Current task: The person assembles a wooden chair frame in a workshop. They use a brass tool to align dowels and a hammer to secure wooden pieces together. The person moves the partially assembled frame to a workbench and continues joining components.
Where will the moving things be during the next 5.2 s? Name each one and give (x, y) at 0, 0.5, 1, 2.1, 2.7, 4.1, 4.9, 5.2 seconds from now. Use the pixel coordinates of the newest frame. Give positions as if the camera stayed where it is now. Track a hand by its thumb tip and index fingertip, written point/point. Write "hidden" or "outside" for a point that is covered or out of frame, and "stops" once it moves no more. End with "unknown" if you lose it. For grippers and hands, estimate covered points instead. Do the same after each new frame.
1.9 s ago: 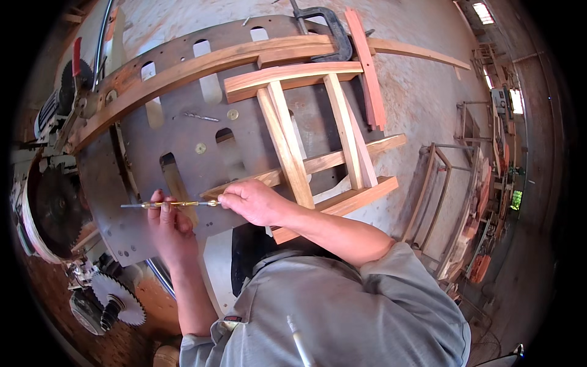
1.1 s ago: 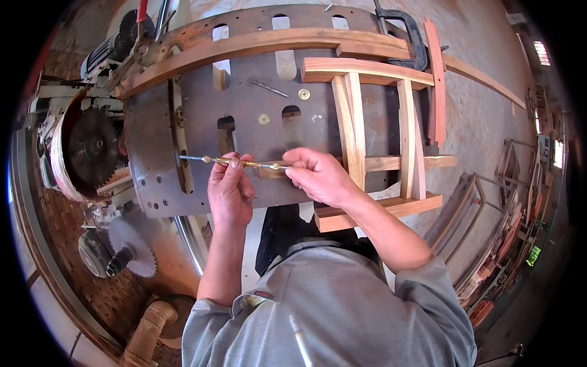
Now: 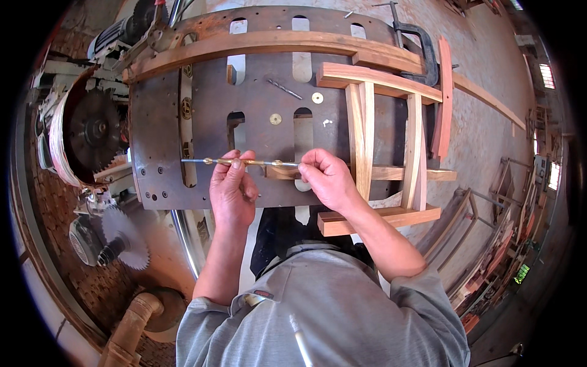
threaded rod with brass sleeve: (246, 162) (243, 159) (243, 159) (232, 169) (223, 162) (219, 152) (238, 145) (251, 151)
brass washer: (275, 118) (275, 118) (275, 118) (276, 117) (282, 151) (253, 150) (282, 163) (290, 168)
left hand: (235, 160)/(235, 151) (233, 158)/(234, 151) (234, 158)/(235, 150) (225, 166)/(225, 158) (210, 160)/(212, 156) (214, 151)/(214, 144) (218, 145)/(222, 131) (190, 132)/(206, 124)
right hand: (301, 160)/(301, 171) (301, 157)/(298, 169) (299, 156)/(297, 167) (282, 122)/(286, 119) (285, 146)/(283, 147) (308, 126)/(303, 134) (287, 168)/(292, 177) (296, 171)/(300, 179)

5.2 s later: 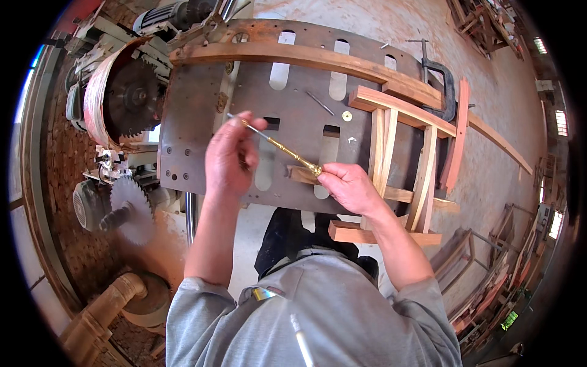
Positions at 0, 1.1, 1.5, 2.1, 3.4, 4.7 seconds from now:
threaded rod with brass sleeve: (284, 150) (304, 146) (299, 148) (313, 138) (388, 181) (399, 192)
brass washer: (317, 171) (331, 173) (323, 173) (320, 171) (367, 183) (377, 196)
left hand: (235, 120)/(250, 116) (280, 152)/(288, 150) (305, 167)/(314, 163) (303, 171)/(312, 173) (324, 192)/(335, 185) (344, 208)/(343, 200)
right hand: (321, 175)/(322, 183) (334, 177)/(334, 188) (328, 176)/(325, 188) (323, 174)/(318, 183) (404, 172)/(396, 183) (408, 187)/(404, 189)

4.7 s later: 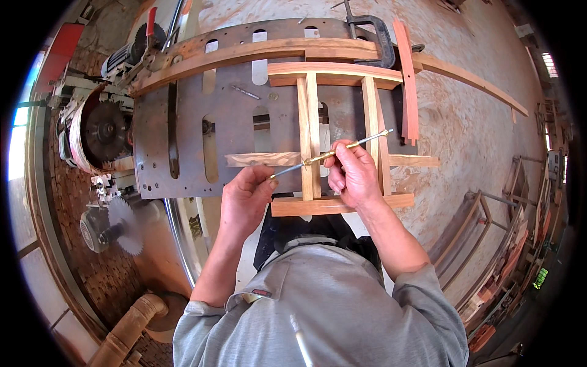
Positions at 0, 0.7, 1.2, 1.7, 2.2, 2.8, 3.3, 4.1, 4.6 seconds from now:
threaded rod with brass sleeve: (330, 153) (329, 145) (318, 147) (335, 148) (331, 153) (335, 150) (331, 155) (341, 155) (343, 157)
brass washer: (305, 163) (308, 151) (294, 150) (312, 149) (304, 155) (316, 150) (315, 156) (328, 158) (323, 160)
brass washer: hidden hidden hidden (270, 155) (271, 160) (273, 157) (293, 163) (324, 158) (321, 160)
left hand: (273, 182)/(272, 175) (265, 175)/(268, 172) (325, 178)/(327, 167) (264, 158)/(268, 165) (269, 163)/(265, 166) (264, 158)/(268, 165) (284, 165)/(288, 170) (280, 166)/(287, 163) (276, 167)/(283, 165)
right hand: (340, 146)/(336, 149) (345, 136)/(338, 141) (333, 139)/(322, 144) (353, 142)/(343, 143) (343, 151)/(336, 147) (357, 145)/(345, 147) (351, 147)/(340, 150) (362, 146)/(352, 150) (362, 149)/(351, 153)

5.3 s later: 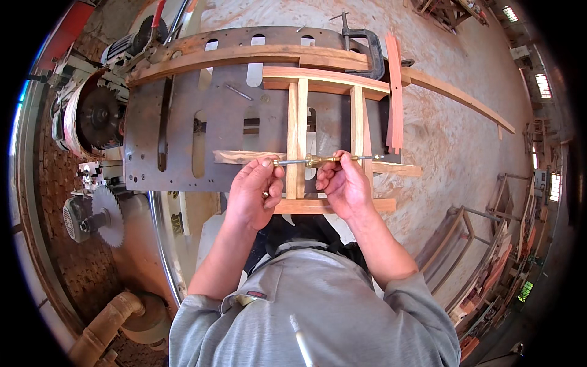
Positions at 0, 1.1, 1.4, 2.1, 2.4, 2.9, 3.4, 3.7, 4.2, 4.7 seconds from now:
threaded rod with brass sleeve: (328, 160) (327, 158) (329, 158) (327, 154) (327, 153) (325, 153) (319, 152) (317, 153) (313, 155) (305, 157)
brass washer: (310, 161) (308, 160) (308, 160) (306, 157) (305, 156) (303, 155) (300, 155) (299, 155) (296, 157) (285, 163)
small brass nut: (276, 162) (272, 163) (272, 164) (271, 161) (271, 159) (270, 159) (265, 158) (264, 159) (260, 161) hidden
left hand: (266, 160)/(274, 160) (268, 164)/(272, 158) (269, 166)/(273, 157) (269, 164)/(271, 155) (269, 163)/(270, 154) (267, 164)/(270, 158) (263, 159)/(265, 149) (262, 162)/(263, 153) (259, 163)/(262, 155) (254, 172)/(259, 165)
right hand: (348, 154)/(337, 156) (345, 154)/(335, 155) (346, 153)/(336, 154) (344, 150)/(334, 151) (343, 149)/(333, 151) (340, 147)/(330, 151) (337, 146)/(327, 150) (337, 147)/(326, 150) (332, 149)/(322, 152) (322, 149)/(312, 152)

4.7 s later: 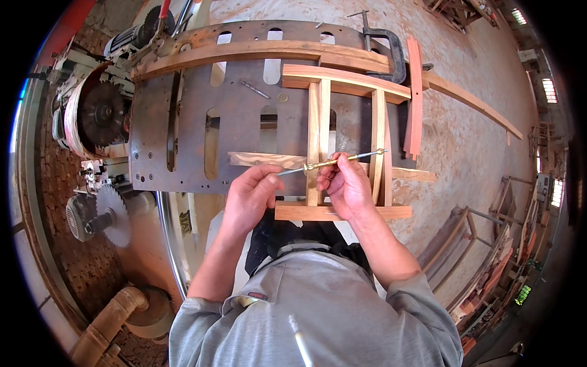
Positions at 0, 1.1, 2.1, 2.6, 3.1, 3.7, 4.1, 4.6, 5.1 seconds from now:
threaded rod with brass sleeve: (328, 163) (274, 149) (266, 137) (265, 137) (254, 136) (222, 146) (228, 153) (232, 160) (237, 163)
brass washer: (306, 168) (244, 171) (238, 157) (236, 159) (229, 171) (220, 186) (223, 193) (226, 199) (227, 204)
brass washer: (283, 97) (283, 97) (283, 97) (283, 97) (283, 97) (271, 105) (263, 111) (253, 118) (262, 111)
small brass nut: hidden (243, 177) (232, 162) (232, 164) (226, 180) (219, 199) (221, 204) (224, 210) (223, 214)
left hand: (275, 177)/(279, 169) (238, 182)/(240, 179) (223, 173)/(226, 169) (219, 172)/(221, 169) (236, 159)/(237, 158) (220, 151)/(226, 155) (225, 163)/(230, 165) (228, 169)/(235, 172) (232, 172)/(239, 175)
right hand: (344, 155)/(335, 158) (276, 139)/(271, 145) (268, 129)/(265, 135) (266, 130)/(263, 136) (241, 143)/(241, 154) (289, 105)/(291, 101) (289, 104)/(291, 101) (250, 115)/(249, 115) (260, 103)/(256, 103)

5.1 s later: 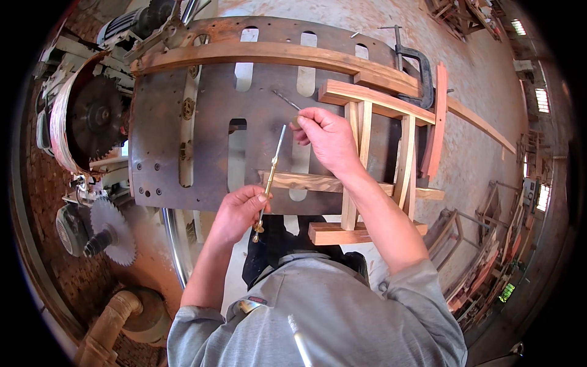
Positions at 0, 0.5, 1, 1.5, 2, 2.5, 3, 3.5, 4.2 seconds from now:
threaded rod with brass sleeve: (269, 183) (273, 188) (268, 223) (262, 271) (260, 253) (254, 233) (252, 221) (252, 221) (264, 239)
brass washer: (259, 228) (260, 232) (266, 263) (283, 287) (267, 266) (260, 242) hidden hidden hidden
brass washer: (294, 125) (290, 131) (274, 149) (267, 158) (263, 163) (263, 163) (262, 160) (260, 156) (274, 215)
small brass nut: (256, 239) (257, 242) (264, 271) (287, 291) hidden hidden hidden hidden hidden
left hand: (264, 194)/(270, 196) (267, 198)/(274, 202) (265, 235)/(274, 235) (266, 275)/(270, 272) (262, 258)/(265, 256) (256, 237)/(258, 235) (253, 227)/(253, 225) (252, 226)/(252, 225) (263, 246)/(263, 245)
right hand: (301, 121)/(295, 119) (293, 137)/(289, 130) (301, 222)/(290, 205) (305, 263)/(304, 262) (284, 188)/(285, 186) (268, 162)/(267, 158) (266, 157)/(268, 156) (265, 157)/(266, 156) (280, 210)/(278, 210)

